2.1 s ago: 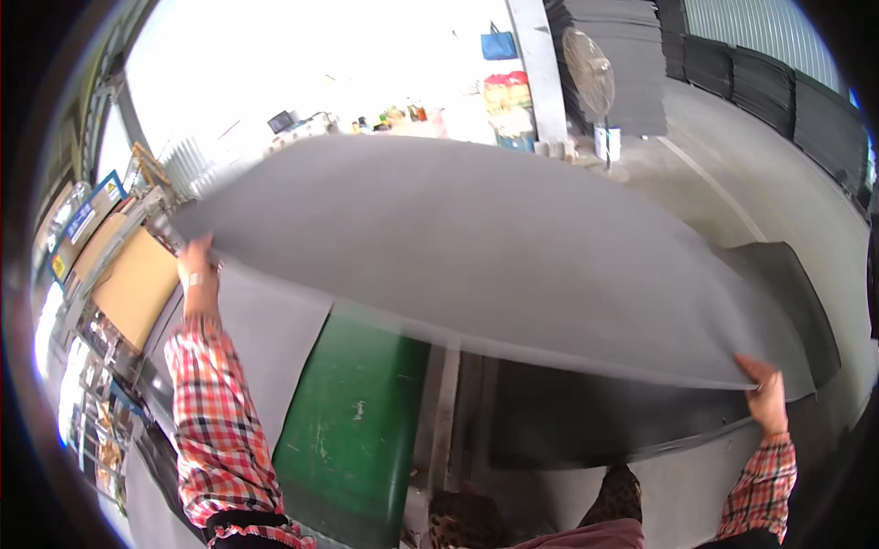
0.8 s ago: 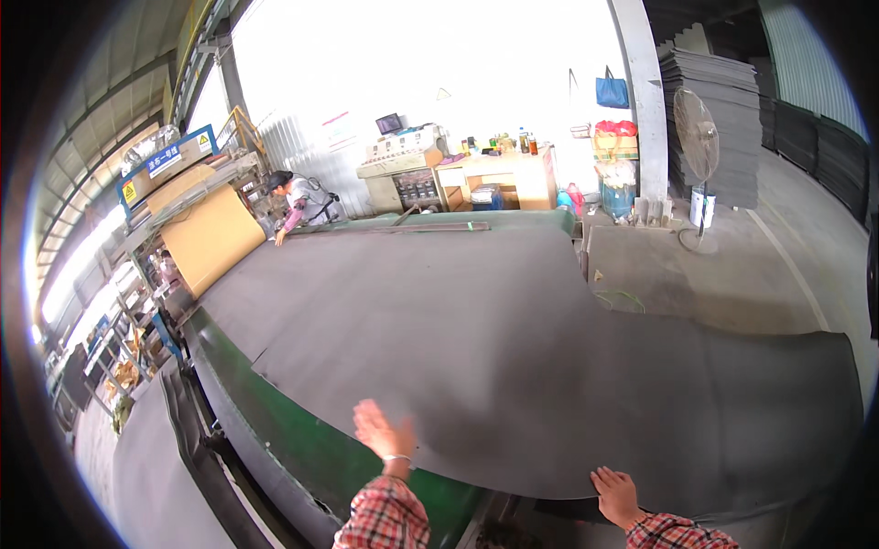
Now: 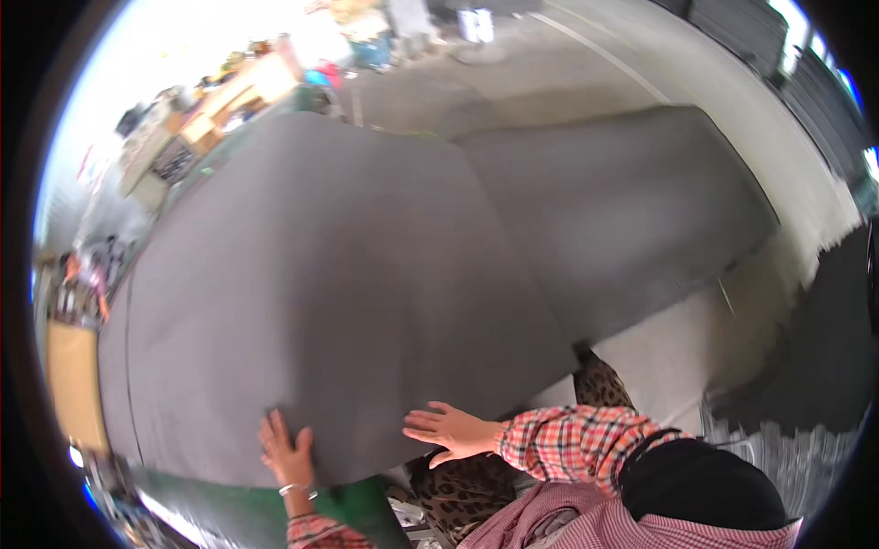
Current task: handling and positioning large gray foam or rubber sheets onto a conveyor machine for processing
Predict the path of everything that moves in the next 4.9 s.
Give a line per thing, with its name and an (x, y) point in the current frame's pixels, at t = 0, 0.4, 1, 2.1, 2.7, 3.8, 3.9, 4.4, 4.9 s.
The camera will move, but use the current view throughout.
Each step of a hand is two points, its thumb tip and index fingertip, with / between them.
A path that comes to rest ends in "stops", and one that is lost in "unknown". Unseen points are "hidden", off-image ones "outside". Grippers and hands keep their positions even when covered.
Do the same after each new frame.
large gray foam sheet: (625, 213) (625, 213) (557, 203) (232, 271) (299, 394) (277, 344) (265, 343) (307, 326) (318, 290)
left hand: (310, 435)/(277, 415) (285, 440)/(250, 430) (491, 380)/(465, 387) unknown
right hand: (437, 446)/(418, 424) (551, 366)/(547, 340) (555, 327)/(556, 324) (556, 398)/(512, 373) (459, 501)/(433, 488) (545, 435)/(520, 419) (530, 440)/(501, 426) (428, 489)/(398, 468) (548, 362)/(538, 344)

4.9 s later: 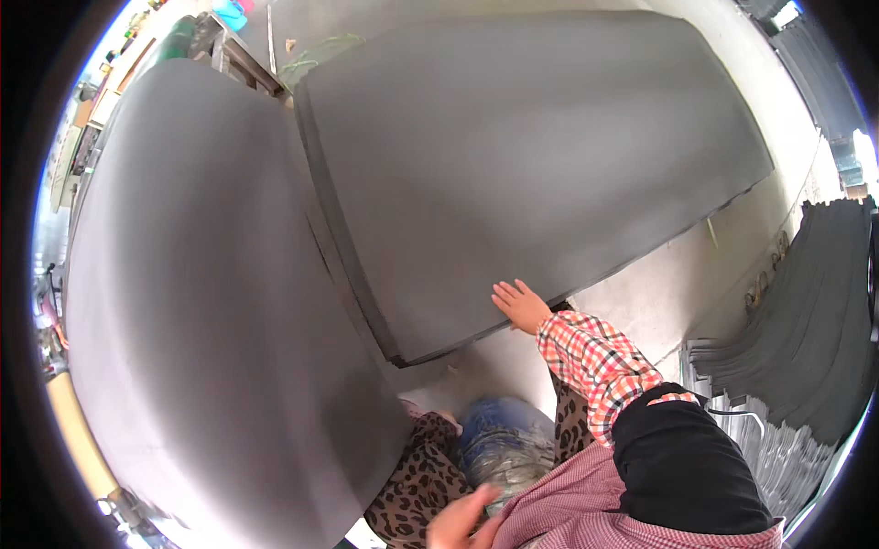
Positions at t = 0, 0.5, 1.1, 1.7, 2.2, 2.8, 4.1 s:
large gray foam sheet: (536, 165) (536, 165) (568, 115) hidden (154, 337) (159, 326) (186, 403)
left hand: (486, 518)/(480, 490) (491, 453)/(477, 426) (388, 217)/(388, 214) unknown
right hand: (514, 315)/(500, 295) (523, 310)/(513, 300) (581, 262)/(574, 254) (778, 198)/(763, 194) (475, 377)/(454, 374) (462, 318)/(451, 325) (542, 444)/(520, 417)

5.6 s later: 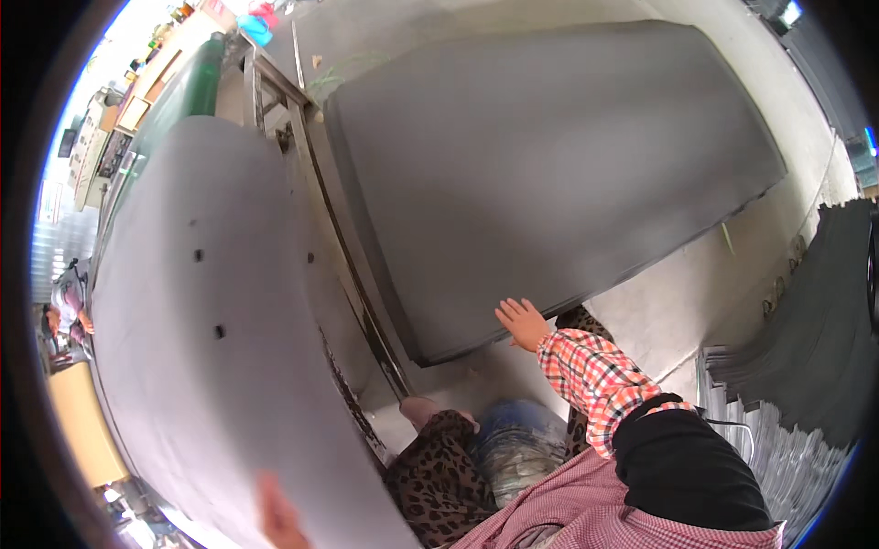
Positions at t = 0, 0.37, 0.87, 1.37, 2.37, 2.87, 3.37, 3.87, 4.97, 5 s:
large gray foam sheet: (549, 178) (549, 178) (548, 149) outside (200, 298) (183, 333) (221, 317) (191, 315) stops
left hand: (282, 498)/(264, 476) (479, 437)/(471, 423) (414, 251)/(412, 255) unknown
right hand: (515, 337)/(504, 311) (517, 324)/(507, 312) (537, 289)/(535, 266) (805, 183)/(812, 132) (400, 407)/(355, 399) (329, 485)/(296, 477) (543, 315)/(539, 288) (528, 327)/(512, 310) unknown

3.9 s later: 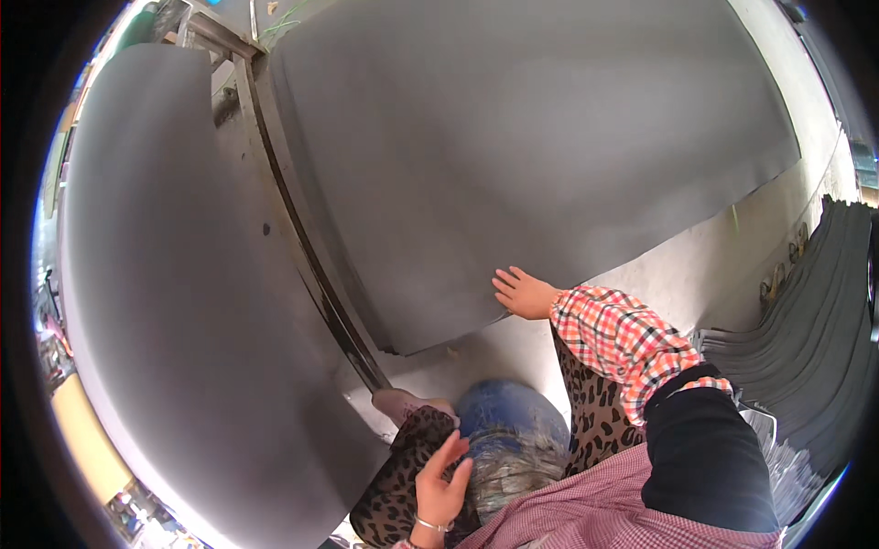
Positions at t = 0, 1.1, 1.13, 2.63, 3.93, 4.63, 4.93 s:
large gray foam sheet: (522, 151) hidden hidden (162, 287) (250, 254) (90, 435) (90, 435)

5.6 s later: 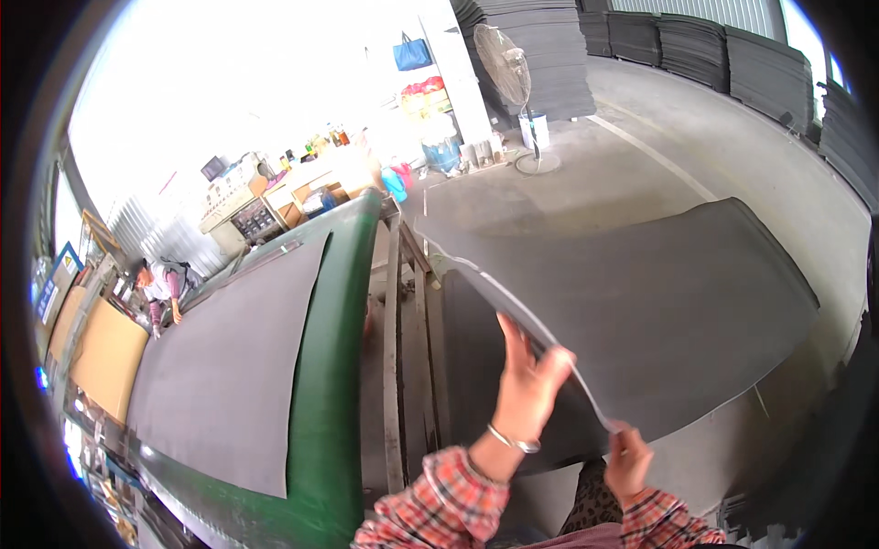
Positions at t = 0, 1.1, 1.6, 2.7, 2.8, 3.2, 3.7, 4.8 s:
large gray foam sheet: (646, 302) (233, 417) (241, 430) (353, 383) (356, 384) (340, 385) (125, 408) (125, 408)
large gray foam sheet: (481, 371) (481, 371) (481, 371) (481, 371) (481, 371) (481, 371) (537, 307) (327, 360)
left hand: (552, 332)/(500, 300) (221, 495)/(225, 497) (279, 475)/(253, 450) (270, 472)/(253, 453) (270, 472)/(254, 454) (249, 471)/(241, 459) (505, 417)/(485, 421) (196, 427)/(168, 421)
right hand: (619, 436)/(616, 424) (613, 365)/(575, 340) (464, 476)/(434, 469) (548, 451)/(557, 430) (560, 459)/(567, 438) (557, 470)/(550, 451) (576, 403)/(579, 400) (568, 433)/(541, 404)

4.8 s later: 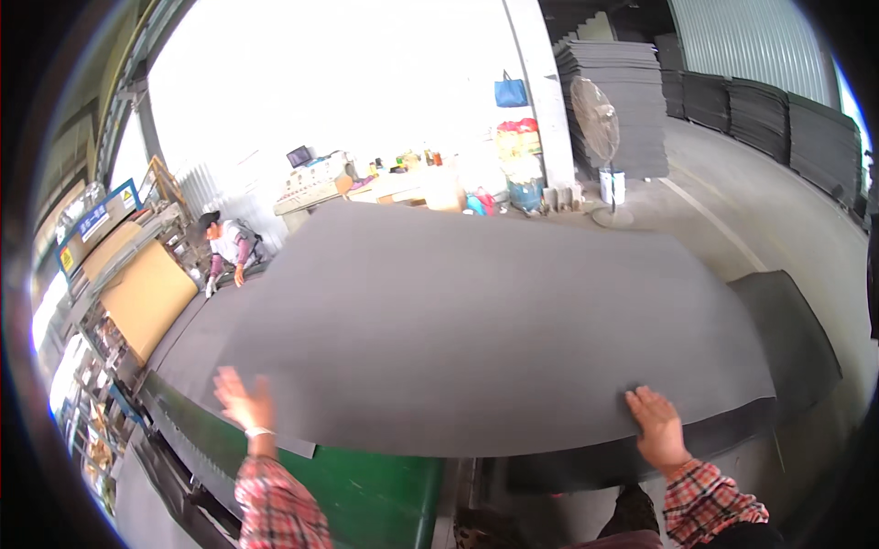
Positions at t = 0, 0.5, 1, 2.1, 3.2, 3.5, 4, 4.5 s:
large gray foam sheet: (488, 329) (421, 361) (398, 357) (354, 366) (432, 401) (273, 355) stops
large gray foam sheet: (794, 350) (794, 350) (794, 350) (794, 350) (794, 350) (794, 350) (646, 346) (586, 253)
left hand: (261, 382)/(230, 368) (391, 447)/(377, 427) (387, 444)/(365, 431) (331, 477)/(308, 467) (296, 429)/(278, 410) (484, 465)/(479, 446) (564, 403)/(563, 410) (493, 204)/(507, 187)
right hand: (646, 427)/(633, 396) (543, 478)/(526, 459) (555, 497)/(541, 481) (463, 519)/(438, 509) (599, 500)/(601, 474) (594, 494)/(591, 480) (620, 444)/(620, 441) (784, 400)/(791, 401)

